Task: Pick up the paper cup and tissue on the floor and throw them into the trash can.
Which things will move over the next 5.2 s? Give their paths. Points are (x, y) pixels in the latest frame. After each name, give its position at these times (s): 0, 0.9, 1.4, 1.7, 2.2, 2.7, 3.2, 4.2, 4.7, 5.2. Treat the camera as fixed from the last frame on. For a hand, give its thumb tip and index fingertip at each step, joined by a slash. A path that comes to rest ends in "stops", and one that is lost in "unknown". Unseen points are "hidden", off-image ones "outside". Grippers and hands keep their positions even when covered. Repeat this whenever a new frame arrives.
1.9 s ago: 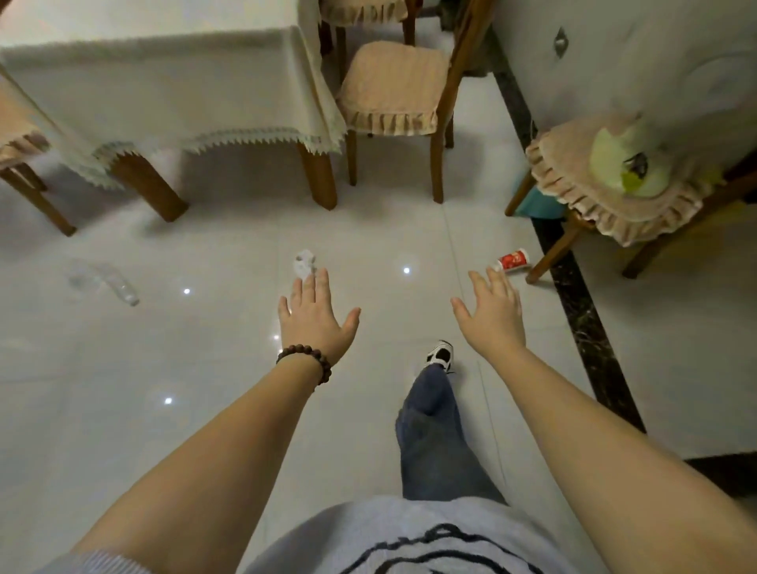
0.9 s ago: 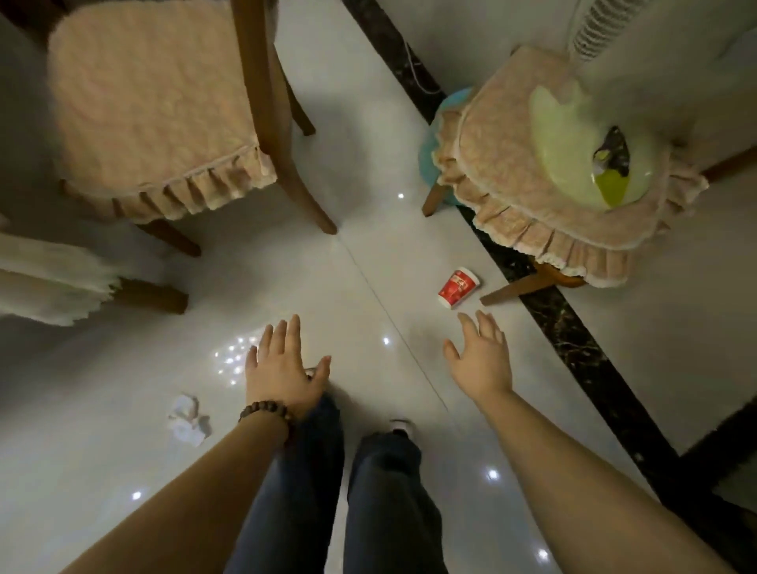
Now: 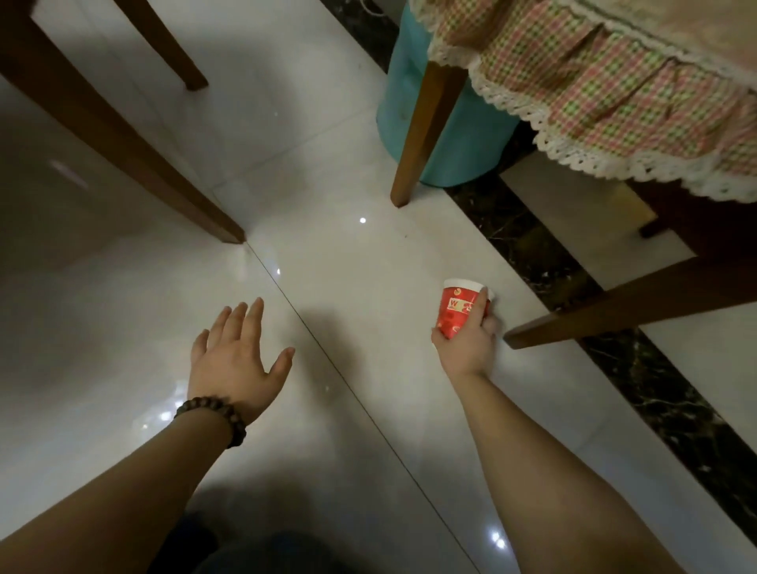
red paper cup: (460, 308) outside outside outside outside hidden hidden hidden hidden hidden
left hand: (290, 341)/(255, 293) outside outside outside outside unknown
right hand: (433, 329)/(489, 291) outside outside outside outside unknown

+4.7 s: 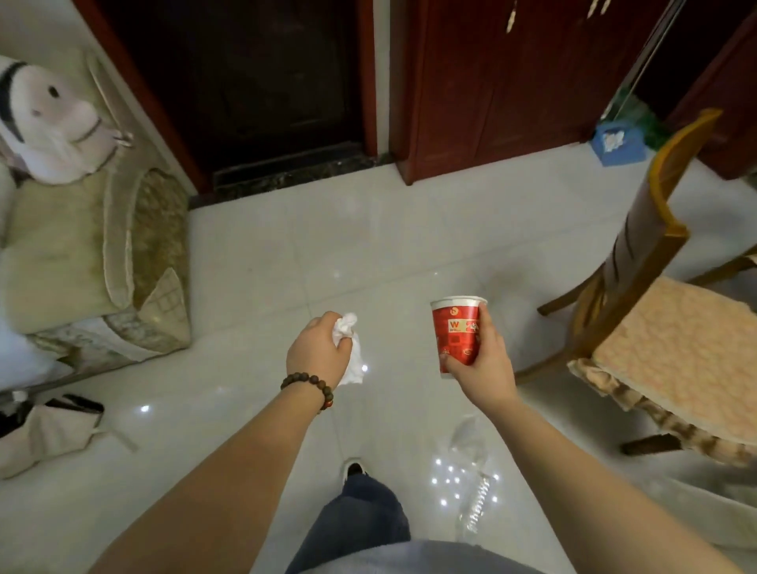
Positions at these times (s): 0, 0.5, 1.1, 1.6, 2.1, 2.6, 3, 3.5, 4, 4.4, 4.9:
red paper cup: (458, 333) (493, 229) (603, 141) (690, 116) outside outside outside outside outside outside outside
crumpled white tissue: (349, 346) (409, 214) (534, 108) (627, 73) (739, 73) outside outside outside outside outside outside
left hand: (341, 327)/(341, 323) (410, 186)/(410, 184) (547, 73)/(546, 74) (647, 37)/(647, 38) outside outside outside outside outside outside outside
right hand: (441, 352)/(483, 303) (473, 208)/(516, 173) (596, 94)/(646, 71) (687, 58)/(738, 44) outside outside outside outside outside outside outside

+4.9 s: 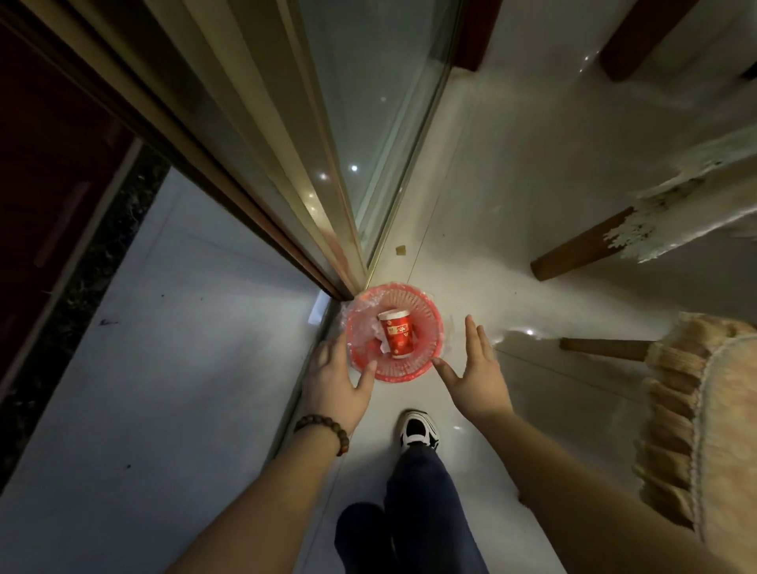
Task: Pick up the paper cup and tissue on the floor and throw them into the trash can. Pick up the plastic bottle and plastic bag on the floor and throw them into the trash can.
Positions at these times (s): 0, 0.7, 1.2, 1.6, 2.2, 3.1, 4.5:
left hand: (374, 357)/(345, 325) outside outside unknown
right hand: (431, 354)/(471, 313) outside outside unknown

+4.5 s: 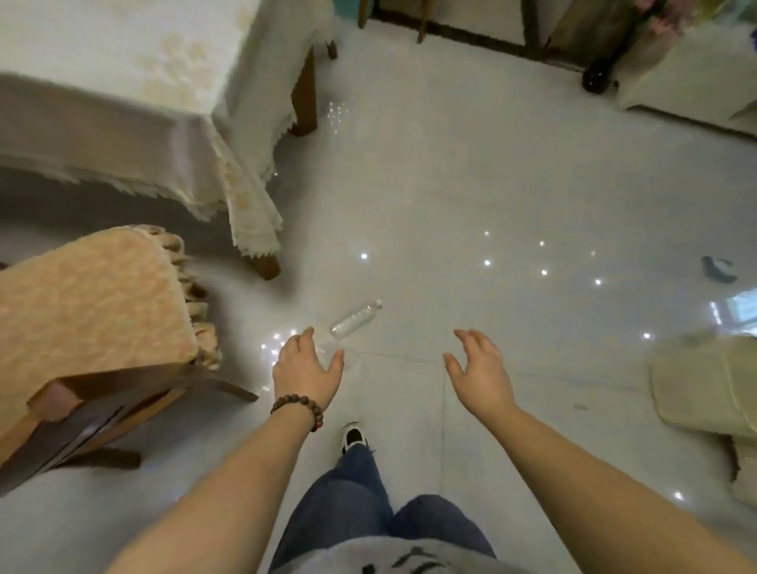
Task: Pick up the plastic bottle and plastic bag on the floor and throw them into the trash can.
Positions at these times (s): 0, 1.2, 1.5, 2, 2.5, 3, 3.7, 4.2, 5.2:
clear plastic bottle: (356, 318) (356, 318) (356, 318) (344, 321) (334, 289) (333, 302) outside outside outside
clear plastic bag: (324, 362) (324, 362) (324, 358) (329, 356) (325, 338) (356, 382) outside outside outside
left hand: (338, 349)/(309, 329) (346, 349)/(314, 363) (347, 356)/(329, 344) (337, 354)/(331, 353) (326, 341)/(317, 342) (370, 385)/(356, 389) outside outside unknown
right hand: (448, 352)/(458, 329) (373, 309)/(366, 298) (364, 315)/(354, 299) (356, 319)/(345, 306) (353, 291)/(339, 270) (375, 301)/(348, 273) outside outside outside

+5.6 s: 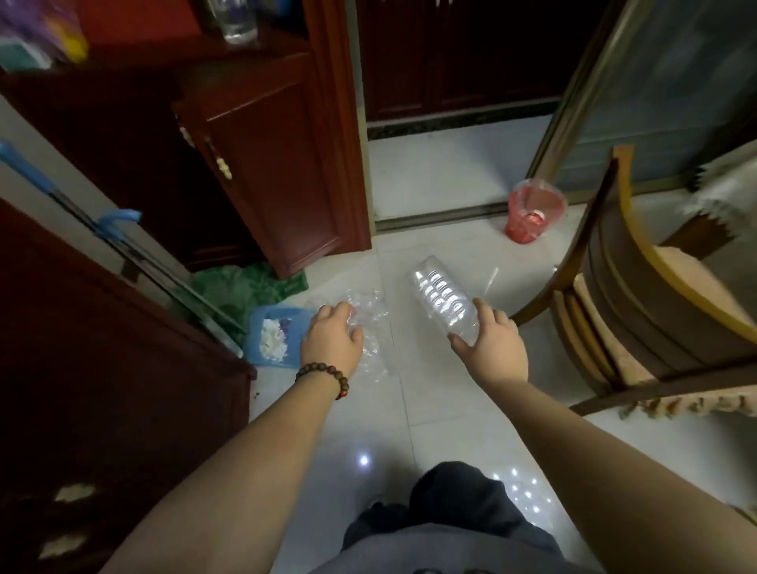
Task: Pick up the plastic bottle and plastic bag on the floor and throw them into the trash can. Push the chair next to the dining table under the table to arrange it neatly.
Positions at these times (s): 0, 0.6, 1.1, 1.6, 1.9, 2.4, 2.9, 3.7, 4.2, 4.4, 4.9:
clear plastic bottle: (445, 299) (526, 125) (584, 102) (597, 136) (584, 180) (564, 207) (543, 213) (530, 213) stops
clear plastic bag: (363, 328) (467, 162) (524, 127) (547, 139) (543, 185) (532, 204) stops
left hand: (353, 324)/(350, 309) (472, 141)/(468, 136) (532, 100)/(530, 98) (551, 116)/(554, 117) (549, 166)/(550, 165) (542, 192)/(542, 185) (524, 185)/(524, 180) (562, 133)/(560, 126) (596, 76)/(603, 67) (610, 72)/(625, 62) (661, 90)/(697, 86)
right hand: (452, 332)/(476, 298) (525, 144)/(549, 131) (576, 109)/(603, 104) (586, 129)/(609, 135) (577, 174)/(596, 178) (557, 201)/(574, 205) (528, 201)/(540, 202) (575, 146)/(594, 147) (621, 87)/(645, 91) (624, 84)/(649, 90) (692, 103)/(729, 114)

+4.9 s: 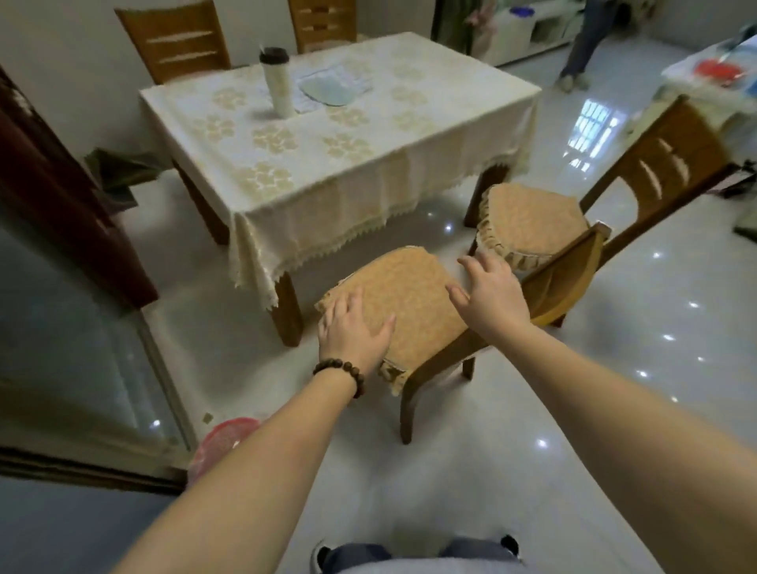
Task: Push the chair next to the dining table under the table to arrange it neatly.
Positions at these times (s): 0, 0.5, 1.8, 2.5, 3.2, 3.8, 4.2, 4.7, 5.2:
wooden chair with peach cushion: (408, 314) (408, 314) (399, 326) (391, 311) (372, 298) (360, 287) (351, 287) (356, 275) (349, 278)
left hand: (391, 310)/(357, 280) (537, 293)/(485, 266) (514, 330)/(511, 335) (481, 302)/(472, 303) (445, 260)/(438, 262) (420, 234)/(410, 233) (380, 225)/(373, 222) (396, 203)/(371, 195) (380, 200)/(351, 181)
right hand: (448, 279)/(462, 252) (616, 280)/(615, 256) (579, 273)/(575, 270) (549, 260)/(545, 257) (504, 219)/(502, 218) (478, 192)/(472, 192) (445, 192)/(434, 191) (432, 177)/(426, 174) (424, 185)/(407, 168)

